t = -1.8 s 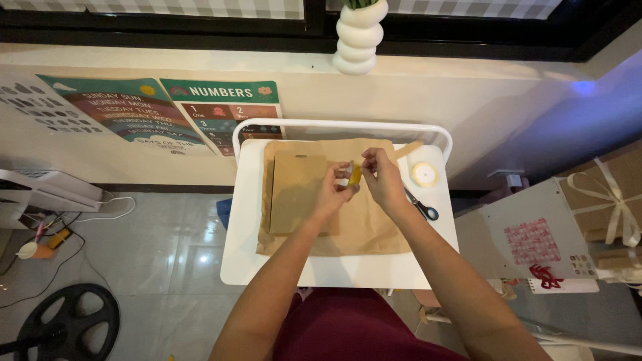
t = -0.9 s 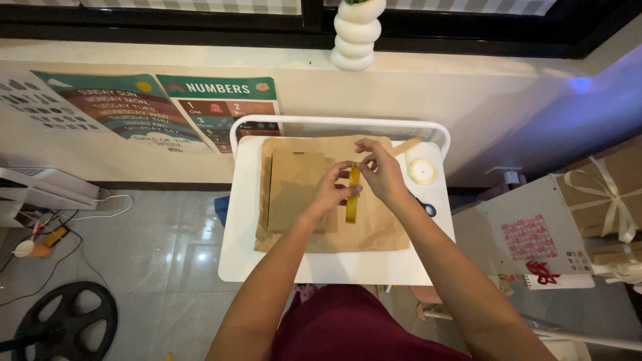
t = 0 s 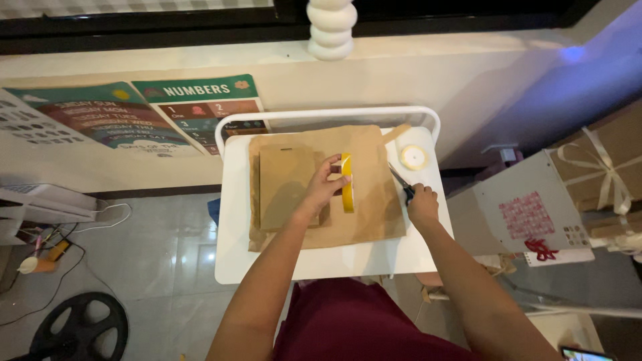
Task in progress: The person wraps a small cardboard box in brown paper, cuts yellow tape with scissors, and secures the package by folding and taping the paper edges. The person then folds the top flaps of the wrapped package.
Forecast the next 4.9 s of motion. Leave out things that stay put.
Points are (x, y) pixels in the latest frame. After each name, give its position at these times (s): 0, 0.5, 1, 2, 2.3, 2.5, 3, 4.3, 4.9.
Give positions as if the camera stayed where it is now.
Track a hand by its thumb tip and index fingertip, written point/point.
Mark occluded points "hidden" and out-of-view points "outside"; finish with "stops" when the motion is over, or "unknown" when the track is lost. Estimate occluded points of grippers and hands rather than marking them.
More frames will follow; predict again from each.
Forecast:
yellow tape roll: (347, 185) (355, 184) (348, 184) (296, 185) (294, 181) (296, 176) (299, 173) (314, 177) (322, 168)
black-handled scissors: (406, 187) (410, 190) (412, 182) (322, 195) (305, 194) (303, 185) (310, 177) (319, 178) (309, 176)
left hand: (349, 178)/(342, 157) (358, 178)/(355, 157) (351, 177)/(349, 156) (311, 178)/(333, 156) (310, 174)/(335, 152) (313, 167)/(337, 146) (315, 159)/(339, 142) (334, 133)/(337, 144) (327, 142)/(339, 136)
right hand: (414, 200)/(415, 189) (405, 206)/(421, 194) (406, 193)/(415, 180) (360, 206)/(342, 199) (354, 205)/(338, 197) (353, 199)/(336, 191) (354, 195)/(345, 190) (356, 199)/(344, 179) (363, 192)/(346, 181)

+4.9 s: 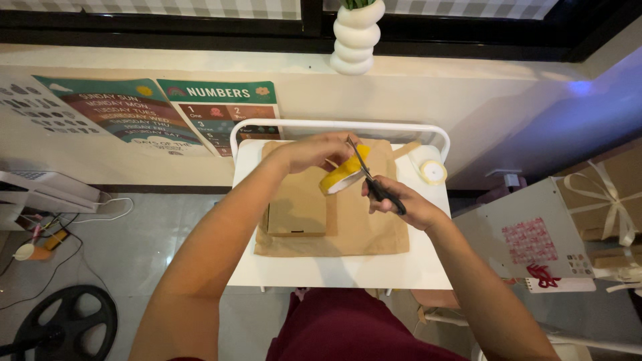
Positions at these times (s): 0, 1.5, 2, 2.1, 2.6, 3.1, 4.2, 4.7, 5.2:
yellow tape roll: (341, 178) (333, 192) (328, 183) (337, 191) (355, 200) (372, 215) (365, 213) stops
black-handled scissors: (370, 180) (369, 183) (416, 142) (418, 138) (417, 146) (430, 161) (415, 175) stops
small piece of yellow tape: hidden (362, 145) (348, 136) (362, 150) (392, 171) (402, 172) (397, 190) (397, 190) hidden
left hand: (348, 152)/(359, 148) (334, 188)/(359, 150) (336, 181)/(344, 141) (345, 194)/(360, 153) (363, 205)/(385, 172) (378, 213)/(389, 180) (392, 218)/(394, 204) (393, 219)/(393, 207) (392, 220)/(388, 216)
right hand: (382, 204)/(364, 192) (377, 207)/(373, 180) (394, 158)/(408, 148) (390, 155)/(404, 145) (395, 163)/(409, 153) (409, 170)/(424, 164) (401, 186)/(409, 178) (401, 185)/(412, 180) (402, 185)/(419, 176)

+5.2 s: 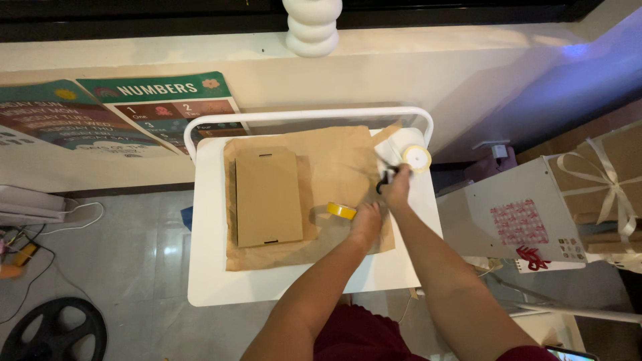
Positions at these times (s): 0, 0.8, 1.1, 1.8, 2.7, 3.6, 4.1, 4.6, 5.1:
yellow tape roll: (343, 211) (343, 210) (343, 210) (309, 190) (283, 199) (279, 207) (249, 216) (218, 205) (230, 204)
black-handled scissors: (389, 170) (395, 170) (394, 172) (332, 147) (294, 144) (290, 127) (297, 123) (275, 187) (279, 188)
left hand: (372, 219)/(369, 214) (373, 219)/(368, 214) (373, 219)/(369, 215) (314, 178)/(311, 148) (286, 184)/(256, 146) (282, 200)/(274, 162) (253, 206)/(254, 166) (223, 188)/(234, 154) (235, 190)/(247, 161)
right hand: (381, 180)/(398, 169) (375, 186)/(401, 175) (380, 186)/(403, 174) (327, 169)/(330, 156) (292, 165)/(296, 156) (280, 150)/(283, 139) (289, 151)/(286, 127) (277, 208)/(276, 203) (289, 209)/(280, 206)

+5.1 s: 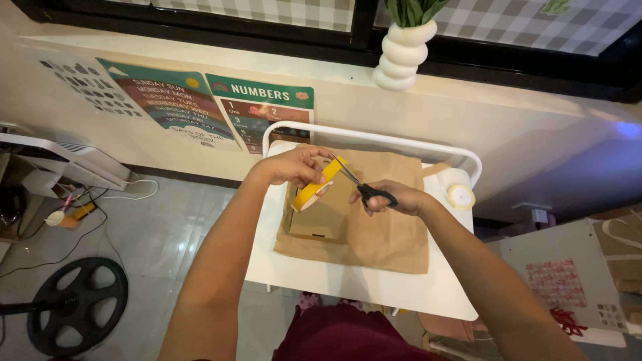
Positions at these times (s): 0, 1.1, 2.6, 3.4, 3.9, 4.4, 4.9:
yellow tape roll: (312, 192) (339, 197) (341, 223) (335, 184) (336, 195) (343, 193) (351, 195)
black-handled scissors: (361, 187) (378, 172) (388, 187) (393, 192) (438, 215) (441, 224) (441, 223)
small piece of yellow tape: hidden hidden (368, 165) (335, 120) (328, 133) (333, 138) (339, 141)
left hand: (322, 181)/(333, 160) (346, 180)/(362, 150) (333, 203)/(365, 166) (332, 170)/(331, 125) (342, 182)/(324, 136) (346, 184)/(330, 139) (356, 186)/(336, 141)
right hand: (370, 205)/(354, 204) (391, 200)/(363, 186) (399, 229)/(368, 192) (386, 205)/(379, 201) (427, 222)/(436, 236) (432, 239)/(442, 244) (415, 213)/(420, 208)

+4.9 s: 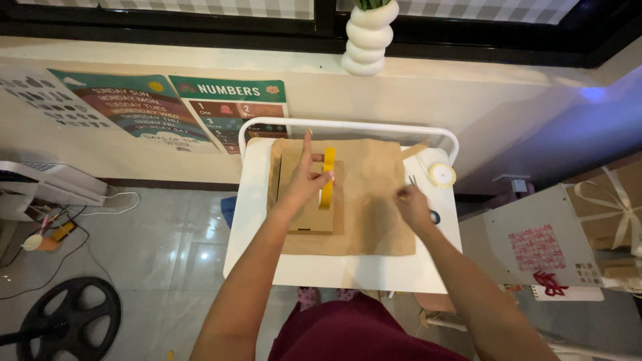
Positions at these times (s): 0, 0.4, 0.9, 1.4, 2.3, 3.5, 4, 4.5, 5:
yellow tape roll: (327, 183) (338, 186) (343, 186) (425, 180) (428, 174) stops
small piece of yellow tape: (309, 131) (316, 136) (297, 134) (306, 165) (321, 178) (295, 166) (304, 184) (308, 201) (308, 199)
left hand: (331, 174)/(306, 131) (338, 176)/(311, 138) (324, 175)/(295, 136) (304, 186)/(303, 167) (316, 202)/(316, 180) (285, 182)/(283, 164) (255, 203)/(263, 181) (264, 205)/(267, 191) (269, 205)/(267, 191)
right hand: (394, 195)/(399, 190) (340, 185)/(336, 180) (360, 194)/(353, 186) (426, 192)/(428, 186) (380, 185)/(382, 178) (302, 166)/(302, 170) (308, 184)/(310, 187) (313, 200)/(314, 200) (311, 199)/(313, 199)

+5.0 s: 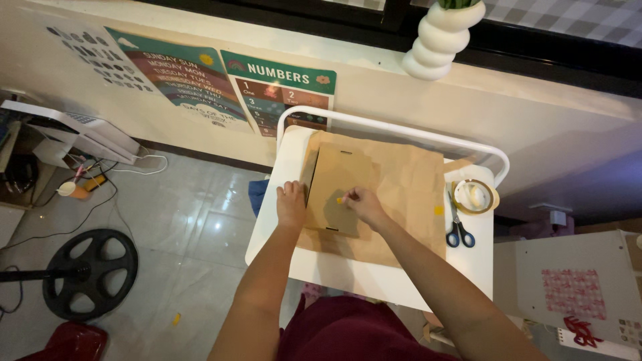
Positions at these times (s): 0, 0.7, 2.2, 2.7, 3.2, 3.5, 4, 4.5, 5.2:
small cardboard box: (337, 191) (337, 191) (337, 191) (337, 191) (336, 190) (337, 190) (343, 190) (356, 186) (363, 189)
brown wrapping paper sheet: (372, 201) (372, 201) (372, 201) (372, 201) (372, 201) (372, 201) (372, 197) (386, 201) (392, 205)
left hand: (299, 198)/(300, 183) (298, 204)/(297, 187) (292, 198)/(296, 189) (297, 202)/(293, 192) (305, 187)/(303, 183) (312, 195)/(306, 185) (322, 197)/(319, 189) (355, 199)/(333, 176) (362, 201)/(339, 176)
right hand: (344, 199)/(345, 200) (326, 191)/(329, 188) (317, 191)/(306, 187) (330, 182)/(316, 163) (360, 189)/(355, 177) (362, 193)/(354, 180) (368, 197)/(361, 180) (376, 187)/(372, 188) (461, 229)/(460, 225)

